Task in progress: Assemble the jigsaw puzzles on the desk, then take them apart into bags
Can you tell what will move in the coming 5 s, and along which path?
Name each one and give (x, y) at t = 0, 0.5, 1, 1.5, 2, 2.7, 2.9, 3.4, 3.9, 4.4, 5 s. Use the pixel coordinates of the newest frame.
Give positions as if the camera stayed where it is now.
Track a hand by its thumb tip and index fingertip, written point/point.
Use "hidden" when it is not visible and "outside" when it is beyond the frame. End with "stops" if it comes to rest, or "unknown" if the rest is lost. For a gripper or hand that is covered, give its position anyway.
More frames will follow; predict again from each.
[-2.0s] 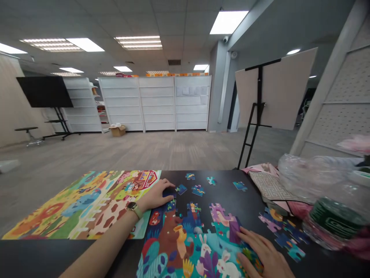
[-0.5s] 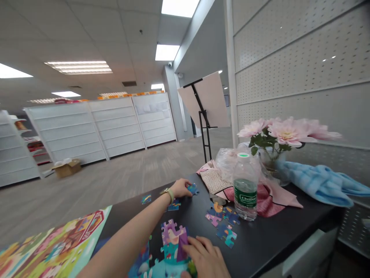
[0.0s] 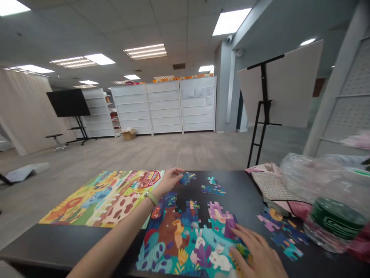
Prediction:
blue and teal puzzle piece: (185, 179) (183, 189) (184, 194) (196, 194) (193, 194) (191, 196) stops
blue puzzle piece with cream streak: (192, 176) (192, 176) (192, 176) (192, 176) (192, 176) (192, 176) (192, 176) (193, 179) (209, 191) (201, 197) (202, 198)
left hand: (187, 176)/(187, 174) (179, 190)/(181, 182) (183, 188)/(186, 186) (198, 189)/(198, 188) (192, 192)/(197, 192) (192, 200)/(194, 195) (193, 187)/(195, 183) (195, 182)/(196, 176) (209, 186)/(209, 184) (203, 194)/(206, 190) (200, 198)/(202, 194)

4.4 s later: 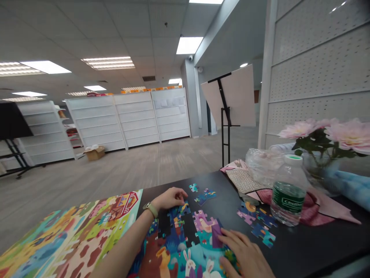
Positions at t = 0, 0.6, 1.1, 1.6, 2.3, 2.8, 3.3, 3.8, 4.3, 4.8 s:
blue puzzle piece with green tab: (201, 199) (201, 199) (215, 198) (222, 205) stops
dark blue patterned puzzle piece: (209, 194) (209, 194) (209, 194) (221, 190) (198, 202) (199, 195) (193, 203) (195, 205) stops
left hand: (186, 205)/(188, 200) (184, 211)/(185, 205) (217, 206)/(218, 197) (221, 197)/(224, 188) (202, 207)/(202, 203) (199, 192)/(197, 191) (192, 198)/(192, 195) (191, 205)/(192, 202) (190, 204)/(191, 203) (191, 208)/(192, 205)
right hand: (224, 256)/(217, 238) (224, 258)/(217, 239) (226, 263)/(216, 239) (225, 264)/(217, 241) (225, 259)/(217, 238) (225, 260)/(217, 239) (223, 257)/(216, 239) stops

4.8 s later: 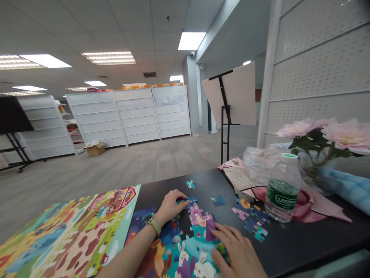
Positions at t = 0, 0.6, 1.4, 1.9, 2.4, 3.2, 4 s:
purple puzzle piece: (240, 212) (240, 212) (240, 212) (243, 213) (231, 209) (203, 208) (204, 210)
blue puzzle piece with orange moon: (245, 204) (245, 204) (245, 204) (252, 214) (253, 217) stops
left hand: (188, 204)/(188, 201) (188, 205)/(193, 207) (201, 207)/(203, 208) (246, 220)/(253, 207) (230, 216)/(230, 204) (203, 204)/(203, 202) (201, 210)/(205, 209)

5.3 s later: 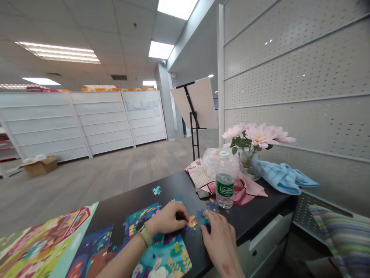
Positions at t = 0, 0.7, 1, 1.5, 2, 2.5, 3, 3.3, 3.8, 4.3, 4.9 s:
teal puzzle piece with pink spot: (205, 221) (191, 213) (148, 201) (141, 223) (140, 226) (140, 223) (138, 222) (139, 223) (138, 226) (140, 225) (143, 226)
blue puzzle piece with orange moon: (191, 222) (187, 221) (187, 221) (186, 221) stops
left hand: (185, 223)/(189, 222) (188, 206)/(187, 201) (148, 200)/(149, 192) (140, 215)/(143, 215) (138, 234)/(146, 217) (134, 229)/(147, 214) (135, 229)/(141, 212) (137, 232)/(141, 217) (138, 236)/(143, 214) (144, 233)/(143, 217) (139, 237)/(147, 230)
right hand: (208, 225)/(203, 214) (193, 218)/(196, 208) (196, 217)/(199, 207) (189, 221)/(190, 216) (188, 223)/(189, 219) (187, 223)/(188, 220) stops

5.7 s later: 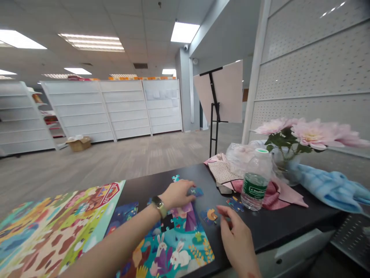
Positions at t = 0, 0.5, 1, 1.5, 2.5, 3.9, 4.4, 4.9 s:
blue puzzle piece with green tab: (197, 192) (191, 189) (181, 189) (182, 192) stops
blue puzzle piece with orange moon: (211, 215) (211, 216) (212, 215) (212, 216) (220, 215) (210, 217) stops
navy puzzle piece with orange marks: (233, 202) (233, 202) (233, 202) (233, 204) (232, 203) (214, 206) stops
left hand: (191, 199)/(194, 189) (195, 185)/(193, 185) (183, 191)/(182, 190) (185, 194)/(184, 189) (187, 197)/(184, 196) (182, 198)/(186, 199) (178, 203)/(185, 195) (177, 204)/(183, 195)
right hand: (224, 216)/(216, 210) (220, 215)/(213, 212) (219, 215)/(212, 212) (238, 216)/(230, 210) (222, 217)/(226, 207) (212, 225)/(211, 215) stops

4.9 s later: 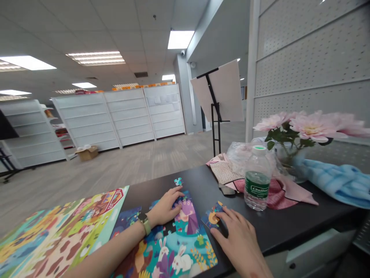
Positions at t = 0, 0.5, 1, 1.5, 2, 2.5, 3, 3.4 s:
turquoise and white puzzle piece: (178, 181) (178, 181) (178, 181) (162, 199) (160, 216) (157, 227) (162, 225) (165, 218)
left hand: (179, 207)/(185, 198) (181, 206)/(187, 203) (179, 184)/(178, 175) (169, 194)/(167, 194) (160, 217)/(165, 212) (161, 239)/(168, 227) (168, 235)/(170, 233) (169, 231)/(174, 234)

